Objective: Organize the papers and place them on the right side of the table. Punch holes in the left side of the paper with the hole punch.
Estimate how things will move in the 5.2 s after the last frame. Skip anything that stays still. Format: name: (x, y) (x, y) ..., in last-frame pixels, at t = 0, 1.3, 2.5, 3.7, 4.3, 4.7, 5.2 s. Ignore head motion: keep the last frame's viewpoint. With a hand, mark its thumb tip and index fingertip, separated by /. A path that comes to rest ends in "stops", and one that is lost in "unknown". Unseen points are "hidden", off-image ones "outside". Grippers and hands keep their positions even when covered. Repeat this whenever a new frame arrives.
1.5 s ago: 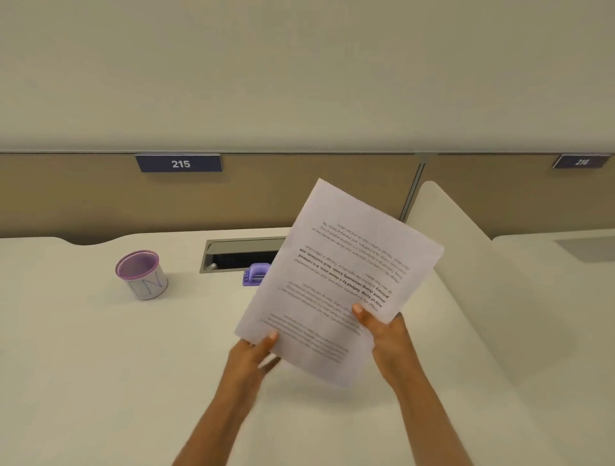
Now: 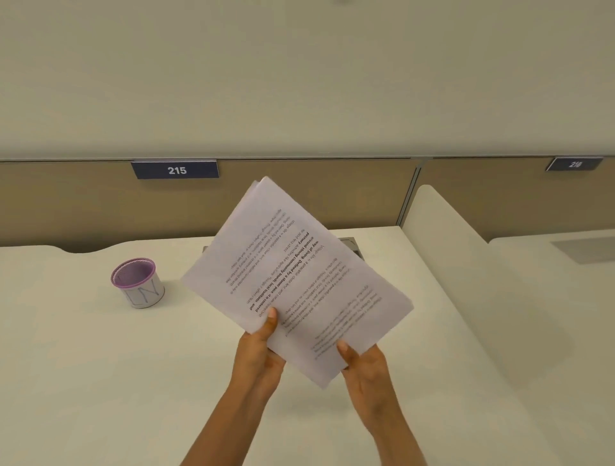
stack of printed papers: (296, 281) (311, 316) (365, 346) (325, 378) (321, 389) (331, 392) (331, 396)
purple hole punch: (254, 278) (254, 278) (264, 279) (271, 342) (271, 358) (274, 363) (273, 363)
left hand: (278, 313)/(278, 298) (261, 343)/(267, 336) (259, 281)/(256, 269) (271, 338)/(267, 343) (274, 355)/(271, 357) stops
right hand: (337, 339)/(339, 318) (394, 347)/(394, 328) (379, 373)/(381, 362) (356, 394)/(350, 376) (355, 404)/(349, 386) (365, 409)/(358, 392) (367, 411)/(358, 395)

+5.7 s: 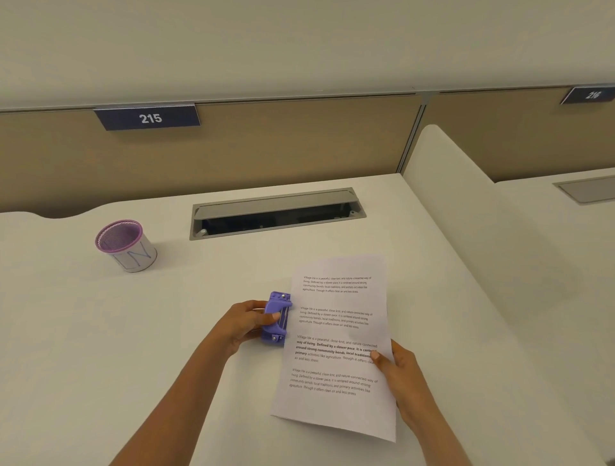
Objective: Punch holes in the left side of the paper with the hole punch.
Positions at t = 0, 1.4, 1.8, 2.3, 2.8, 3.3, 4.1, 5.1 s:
stack of printed papers: (337, 343) (326, 332) (326, 329) (327, 329) (325, 332) (326, 334) (343, 325) (391, 303)
left hand: (278, 316)/(273, 307) (280, 316)/(275, 316) (281, 313)/(270, 314) (265, 283)/(250, 287) (267, 288)/(254, 282) (263, 293)/(244, 284) (258, 290)/(246, 288) (333, 300)/(321, 290)
right hand: (371, 354)/(362, 339) (358, 342)/(350, 330) (354, 337)/(347, 327) (354, 337)/(346, 327) (354, 337)/(346, 328) (355, 336)/(347, 327) (372, 333)/(363, 322) (419, 310)/(408, 300)

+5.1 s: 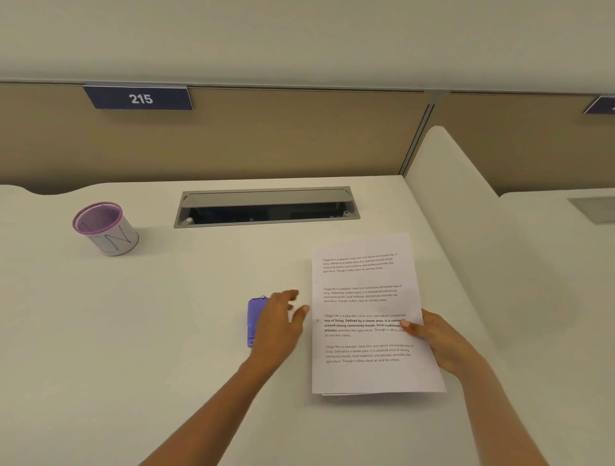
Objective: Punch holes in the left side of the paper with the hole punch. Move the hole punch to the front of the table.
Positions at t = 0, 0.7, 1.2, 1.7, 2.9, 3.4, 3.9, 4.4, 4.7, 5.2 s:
stack of printed papers: (370, 312) (401, 283) (408, 279) stops
purple hole punch: (258, 321) (258, 321) (258, 321) (258, 321) (262, 320) (253, 318) (254, 288) (257, 268) (262, 263) (265, 251)
left hand: (308, 305)/(297, 292) (359, 281)/(362, 283) (379, 270)/(368, 268) (393, 275)/(364, 268) (263, 324)/(254, 324) (239, 337)/(242, 326) (240, 298)/(243, 286) (243, 266)/(226, 249) (249, 255)/(236, 251) (251, 241)/(242, 242)
right hand: (397, 323)/(390, 311) (429, 288)/(420, 279) (441, 271)/(449, 263) (449, 271)/(451, 271) (269, 304)/(259, 292) (271, 328)/(266, 322) (279, 289)/(277, 274) (281, 263)/(284, 256) (285, 257)/(290, 254) (288, 239)/(294, 247)

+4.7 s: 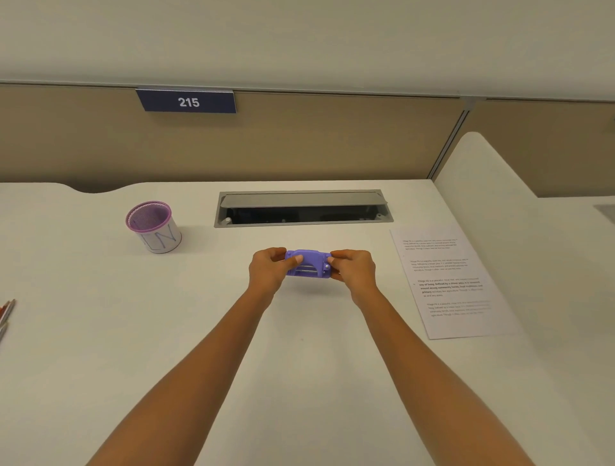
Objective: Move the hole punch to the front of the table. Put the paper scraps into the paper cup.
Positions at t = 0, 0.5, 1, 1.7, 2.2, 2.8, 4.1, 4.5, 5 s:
purple hole punch: (308, 263) (306, 252) (308, 235) stops
tiny white paper scrap: (302, 339) (302, 339) (302, 339) (302, 339) (302, 339) hidden hidden (246, 307) (153, 263)
tiny white paper scrap: hidden hidden (308, 305) (308, 305) (318, 294) (306, 305) hidden hidden hidden
left hand: (299, 255)/(283, 251) (295, 242)/(283, 243) (296, 224)/(287, 229) (293, 231)/(282, 231) (295, 316)/(295, 311) (300, 343)/(299, 334) (260, 328)/(268, 328) (245, 308)/(254, 309) (151, 264)/(161, 264)
right hand: (331, 258)/(334, 255) (328, 240)/(334, 249) (327, 228)/(333, 233) (334, 228)/(335, 235) (321, 293)/(319, 291) (312, 300)/(311, 302) (338, 298)/(339, 299) (324, 292)/(325, 294) (226, 249)/(222, 249)

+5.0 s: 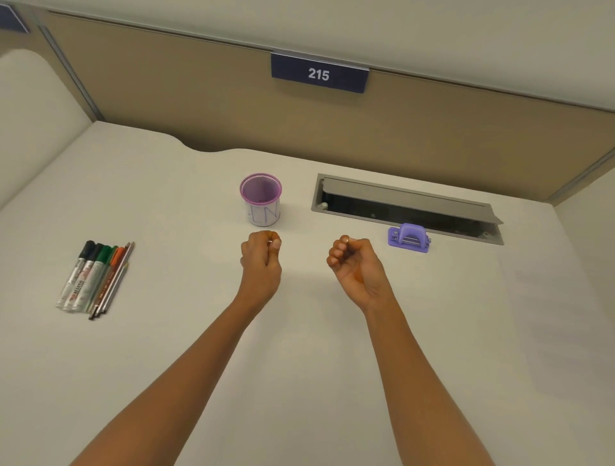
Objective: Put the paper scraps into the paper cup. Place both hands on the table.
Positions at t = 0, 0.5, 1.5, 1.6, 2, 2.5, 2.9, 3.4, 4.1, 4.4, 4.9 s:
left hand: (270, 242)/(277, 244) (234, 173)/(239, 175) (247, 176)/(243, 173) (248, 177)/(244, 173) (253, 180)/(246, 173) (266, 183)/(262, 180) (307, 239)/(311, 238) (341, 328)/(348, 324) (375, 397)/(366, 356) (379, 387)/(375, 349) (380, 342)/(368, 305)
right hand: (344, 243)/(344, 244) (269, 169)/(262, 169) (256, 177)/(262, 173) (257, 177)/(263, 172) (260, 173)/(263, 172) (320, 179)/(316, 182) (396, 249)/(385, 250) (442, 325)/(428, 322) (388, 398)/(395, 362) (386, 389)/(386, 355) (388, 332)/(395, 301)

